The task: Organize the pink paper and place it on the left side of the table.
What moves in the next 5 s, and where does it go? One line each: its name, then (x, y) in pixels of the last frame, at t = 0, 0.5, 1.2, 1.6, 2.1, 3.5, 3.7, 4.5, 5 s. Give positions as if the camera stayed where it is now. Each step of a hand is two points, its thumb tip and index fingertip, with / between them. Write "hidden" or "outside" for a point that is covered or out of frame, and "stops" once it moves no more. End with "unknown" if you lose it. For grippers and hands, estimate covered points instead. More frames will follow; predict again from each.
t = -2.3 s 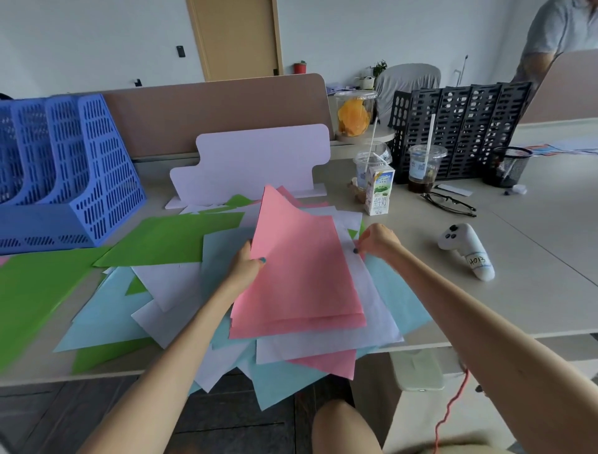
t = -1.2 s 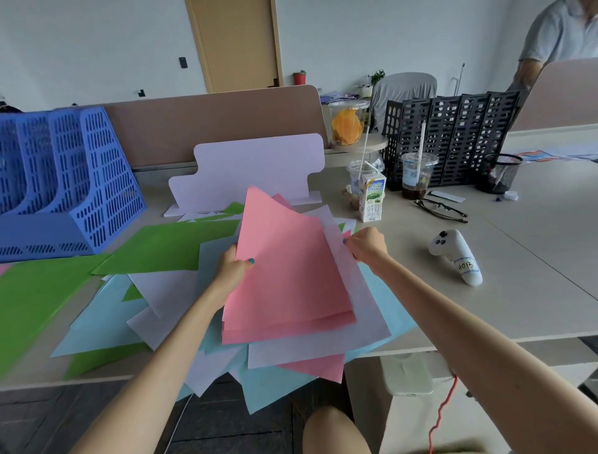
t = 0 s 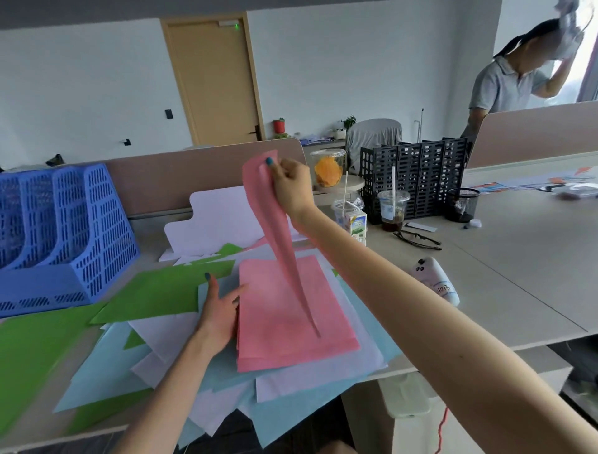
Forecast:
stack of pink paper: (288, 314) (288, 314) (296, 319) (297, 314) (272, 284) (258, 280) (259, 280) (258, 278) (250, 276)
pink paper sheet: (277, 225) (291, 299) hidden hidden hidden hidden hidden hidden hidden
pair of pink paper sheets: (259, 243) (259, 243) (259, 243) (259, 243) (259, 243) (259, 243) (263, 234) (258, 221) (236, 190)
left hand: (216, 267)/(246, 284) (240, 294)/(250, 299) (246, 299)/(239, 306) (255, 299)/(256, 300) (230, 275)/(223, 264) (216, 286)/(217, 276) (216, 288)/(217, 277) (216, 288)/(217, 278) (210, 276)/(211, 270)
right hand: (272, 163)/(272, 185) (326, 230)/(322, 246) (322, 281)/(321, 283) (314, 290)/(312, 278) (304, 271)/(306, 263) (281, 258)/(289, 248) (281, 255)/(289, 248) (285, 225)/(288, 226) (279, 191)/(269, 190)

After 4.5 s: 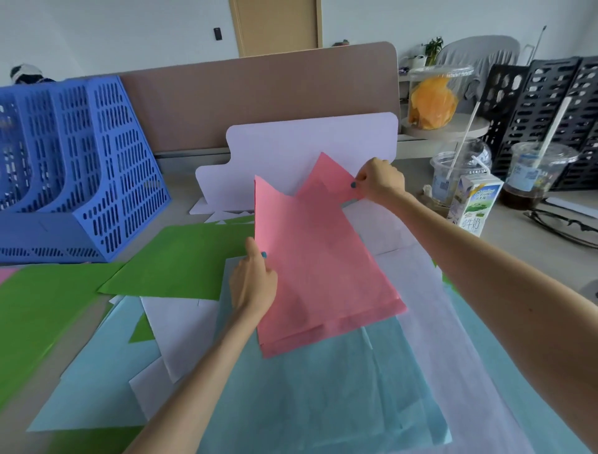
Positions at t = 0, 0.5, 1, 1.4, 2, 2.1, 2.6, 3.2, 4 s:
stack of pink paper: (316, 270) (305, 269) (301, 321) (301, 321) (287, 283) (290, 289) (300, 315) (310, 311) (297, 284)
pair of pink paper sheets: (327, 183) (309, 131) (272, 148) (279, 209) hidden hidden hidden hidden hidden
left hand: (254, 267)/(256, 255) (246, 253)/(248, 243) (234, 196)/(187, 182) (217, 199)/(222, 187) (218, 228)/(216, 239) (224, 231)/(219, 257) (229, 250)/(217, 281) (239, 293)/(240, 279) (245, 279)/(219, 270)
right hand: (357, 184)/(360, 186) (369, 128)/(353, 125) (294, 23)/(287, 37) (295, 40)/(304, 58) (336, 195)/(344, 201) (334, 195)/(345, 200) (339, 273)/(338, 272) (350, 277)/(361, 275) (351, 284)/(342, 277)

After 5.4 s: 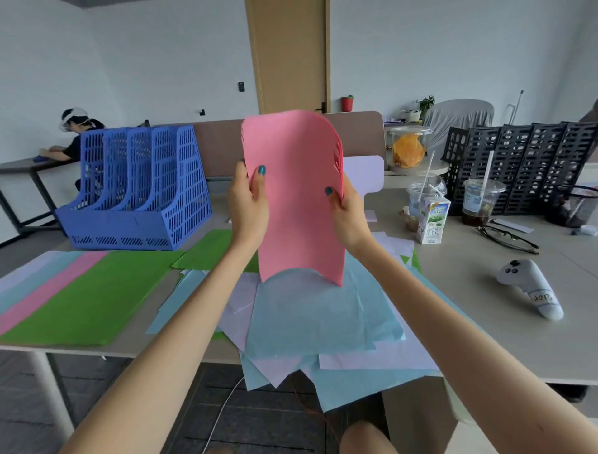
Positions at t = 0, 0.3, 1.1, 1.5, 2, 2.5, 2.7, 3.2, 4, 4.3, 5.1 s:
stack of pink paper: (296, 197) (299, 206) (297, 197) (230, 210) (99, 252) outside outside outside outside outside outside
stack of green paper: (95, 294) (95, 294) (95, 294) (95, 294) (95, 294) (95, 294) (95, 294) (95, 294) (136, 286) (135, 284) (136, 293)
left hand: (260, 170)/(255, 183) (262, 192)/(249, 180) (258, 195)/(245, 185) (215, 216)/(214, 210) (125, 270)/(135, 268) (38, 304)/(53, 299) (1, 307)/(5, 308) outside outside outside outside
right hand: (334, 193)/(320, 176) (325, 214)/(328, 201) (319, 210)/(318, 210) (276, 216)/(273, 213) (185, 247)/(184, 244) (107, 283)/(111, 277) (84, 306)/(94, 281) (37, 325)/(42, 303) (17, 332)/(59, 304) (25, 321)/(58, 302) outside/(26, 310)

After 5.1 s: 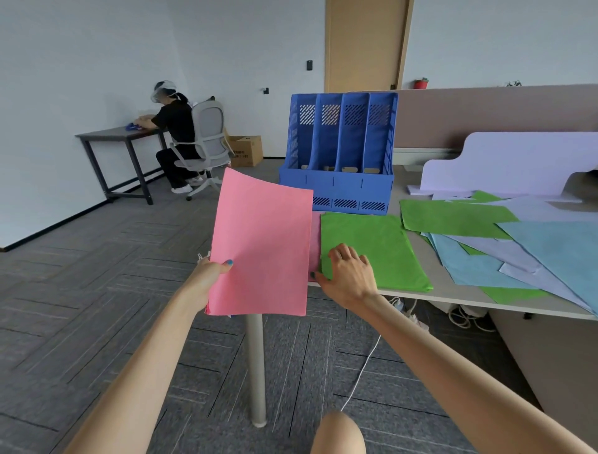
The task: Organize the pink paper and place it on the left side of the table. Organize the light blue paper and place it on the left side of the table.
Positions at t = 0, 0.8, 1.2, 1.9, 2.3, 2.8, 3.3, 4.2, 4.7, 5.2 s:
stack of pink paper: (262, 247) (278, 243) (329, 238) (342, 248) (312, 237) stops
stack of green paper: (371, 251) (383, 243) (395, 209) (383, 213) (373, 244) (374, 248) (370, 252) (361, 249) stops
stack of light blue paper: (562, 260) (562, 260) (562, 260) (562, 260) (562, 260) (562, 260) (562, 260) (562, 260) (562, 260) (597, 268)
left hand: (233, 262)/(226, 262) (250, 260)/(251, 256) (305, 245)/(301, 239) (314, 245)/(308, 239) (314, 233)/(319, 236) (331, 256)/(330, 249) (339, 244)/(331, 231) (454, 258)/(469, 257) (532, 260)/(545, 259) (578, 266)/(557, 257)
right hand: (314, 270)/(331, 254) (389, 254)/(380, 252) (430, 241)/(421, 237) (418, 249)/(410, 234) (377, 266)/(363, 256) (366, 277)/(371, 255) (414, 259)/(423, 249) (534, 272)/(517, 263) outside outside

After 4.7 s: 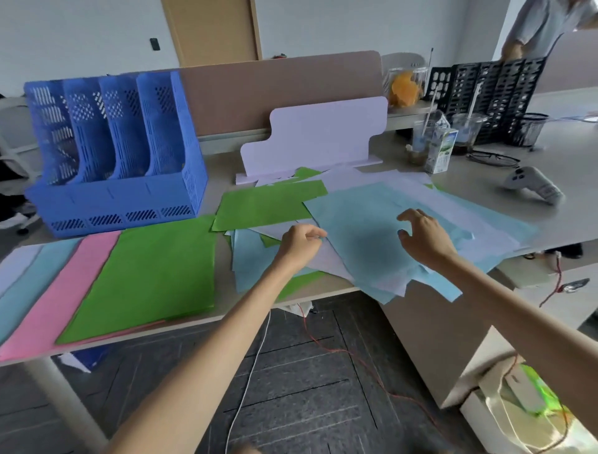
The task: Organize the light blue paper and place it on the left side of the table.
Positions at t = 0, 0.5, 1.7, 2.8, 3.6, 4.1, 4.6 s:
stack of light blue paper: (378, 232) (381, 227) (412, 226) (397, 205) (388, 116) (322, 121) (334, 217)
light blue paper sheet: (486, 239) (486, 239) (475, 234) (480, 187) (494, 75) (421, 100) (393, 217)
left hand: (314, 241)/(326, 236) (355, 234)/(345, 227) (387, 230)/(384, 221) (373, 222)/(367, 204) (348, 144)/(347, 121) (287, 157)/(277, 134) (308, 224)/(309, 206)
right hand: (404, 230)/(401, 217) (420, 209)/(434, 204) (473, 221)/(495, 209) (530, 185)/(526, 185) outside/(529, 26) (466, 3)/(460, 31) (408, 168)/(402, 178)

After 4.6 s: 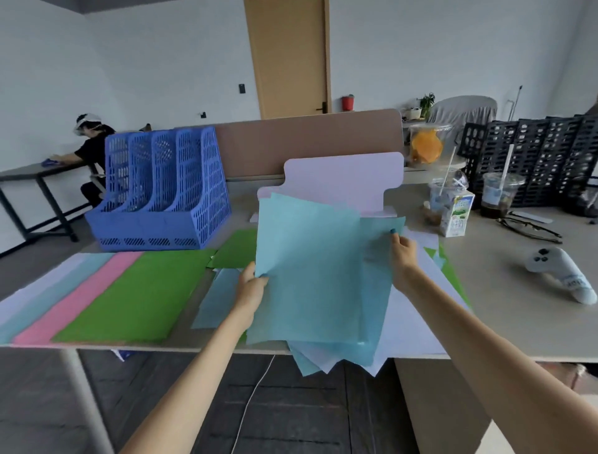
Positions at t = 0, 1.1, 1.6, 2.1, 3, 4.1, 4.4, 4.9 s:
stack of light blue paper: (310, 271) (331, 286) (287, 279) (296, 281) (301, 279) (305, 280) (305, 285) (310, 282)
pair of light blue paper sheets: (217, 300) (217, 300) (217, 300) (222, 299) (216, 227) (290, 266) hidden hidden
left hand: (267, 277)/(271, 261) (283, 270)/(282, 268) (254, 269)/(246, 269) (226, 285)/(201, 280) (193, 232)/(196, 235) (251, 279)/(253, 269) (249, 273)/(249, 263) (259, 295)/(274, 279)
right hand: (390, 234)/(381, 243) (373, 265)/(367, 249) (315, 271)/(313, 265) (322, 274)/(321, 265) (331, 276)/(331, 265) (348, 261)/(340, 266) (348, 267)/(340, 265) (342, 236)/(342, 248)

